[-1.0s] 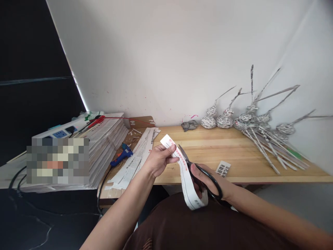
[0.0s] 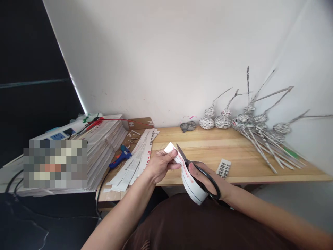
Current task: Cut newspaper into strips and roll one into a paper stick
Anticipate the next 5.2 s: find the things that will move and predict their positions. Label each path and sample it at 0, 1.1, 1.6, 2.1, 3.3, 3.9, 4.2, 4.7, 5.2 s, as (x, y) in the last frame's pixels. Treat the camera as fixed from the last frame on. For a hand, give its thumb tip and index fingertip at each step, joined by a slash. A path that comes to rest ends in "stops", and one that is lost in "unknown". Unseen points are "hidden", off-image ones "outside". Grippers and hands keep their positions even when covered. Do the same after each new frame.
black scissors: (197, 172) (198, 177) (231, 144) (220, 148) (222, 143) (231, 139) stops
newspaper strip with red and black print: (189, 181) (186, 185) hidden hidden (147, 167) (145, 154) stops
left hand: (179, 151)/(179, 155) (186, 163)/(184, 167) unknown
right hand: (189, 166)/(192, 179) (192, 165)/(192, 189) (221, 147)/(225, 154) (219, 150)/(224, 153) (221, 146)/(224, 145) (232, 137)/(234, 137) (206, 141)/(206, 142) (199, 146)/(198, 146) (199, 146)/(198, 146)

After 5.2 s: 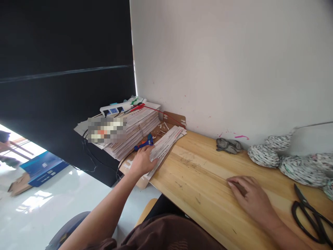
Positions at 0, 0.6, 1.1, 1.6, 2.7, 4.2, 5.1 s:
newspaper strip with red and black print: (164, 149) (164, 149) (164, 149) (164, 149) (164, 149) (163, 149) (170, 163)
left hand: (155, 158)/(154, 146) (139, 157)/(137, 152) (142, 162)/(143, 152) (136, 160)/(137, 162) (142, 177)/(144, 161) (144, 168)/(148, 161) (168, 155)/(169, 152)
right hand: (231, 184)/(229, 182) (174, 165)/(174, 159) (160, 159)/(164, 151) (167, 159)/(168, 158) (157, 171)/(156, 162) (151, 178)/(150, 168) (163, 170)/(169, 176)

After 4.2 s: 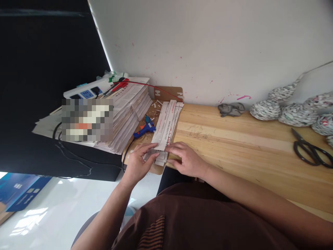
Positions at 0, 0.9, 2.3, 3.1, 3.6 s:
newspaper strip with red and black print: (168, 128) (180, 141) (199, 135) (210, 147) (207, 139)
left hand: (157, 154)/(158, 145) (180, 132)/(178, 129) (208, 121)/(202, 112) (234, 111)/(231, 110) (230, 109)/(230, 102)
right hand: (168, 161)/(163, 151) (179, 149)/(187, 153) (206, 133)/(209, 141) (211, 142)/(217, 143) (213, 140)/(215, 141)

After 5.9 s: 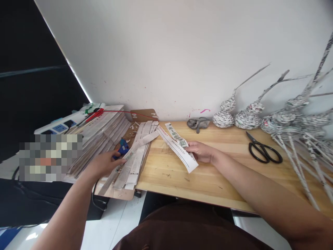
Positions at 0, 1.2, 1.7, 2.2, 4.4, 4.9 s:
newspaper strip with red and black print: (180, 148) (180, 150) (181, 151) (176, 167) (171, 169) (181, 172)
newspaper strip with grey print: (127, 156) (136, 152) (137, 152) (137, 152) hidden hidden
left hand: (128, 160)/(122, 158) (145, 124)/(142, 128) (178, 147)/(176, 156) (148, 199)/(155, 196) unknown
right hand: (181, 150)/(180, 150) (180, 153)/(177, 152) (179, 151)/(176, 149) (182, 146)/(180, 143) (193, 127)/(194, 129) (193, 128)/(191, 130)

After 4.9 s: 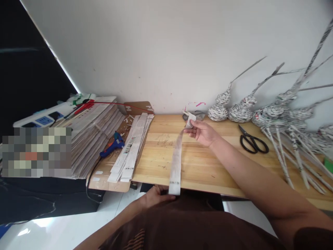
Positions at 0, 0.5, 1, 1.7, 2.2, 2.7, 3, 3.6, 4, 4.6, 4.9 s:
newspaper strip with red and black print: (176, 163) (185, 159) (189, 155) (191, 157) (184, 160) (181, 156) (184, 157) (182, 161) (181, 161) (183, 157) (181, 157)
crumpled grey cloth: (197, 115) (197, 115) (197, 115) (197, 115) (197, 115) (197, 115) (197, 115) (197, 115) (197, 115) (183, 116) (183, 115)
right hand: (189, 121)/(187, 122) (187, 136)/(186, 140) (190, 129)/(187, 132) (198, 138)/(194, 138) (182, 128)/(178, 127) (178, 141)/(179, 144) (179, 111)/(174, 108) (183, 122)/(187, 124) (167, 129)/(168, 128) (183, 118)/(185, 122) (181, 112)/(184, 119)

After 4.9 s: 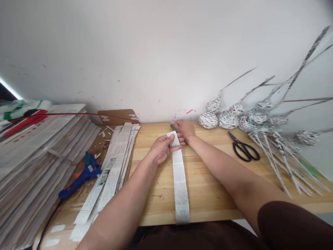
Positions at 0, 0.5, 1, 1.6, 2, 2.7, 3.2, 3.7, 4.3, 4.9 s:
left hand: (175, 135)/(181, 136) (176, 138)/(182, 138) (176, 138)/(182, 139) (179, 140)/(182, 140) (178, 138)/(179, 139) (176, 135)/(179, 137) (183, 137)/(183, 140) (184, 139)/(183, 141) (183, 138)/(183, 142) (183, 139)/(183, 143)
right hand: (172, 122)/(175, 128) (180, 124)/(180, 127) (177, 120)/(180, 126) (174, 128)/(171, 126) (174, 128)/(175, 121) (182, 124)/(179, 130) (182, 137)/(177, 138) (181, 139)/(177, 139) (182, 137)/(179, 139) (181, 138)/(180, 139)

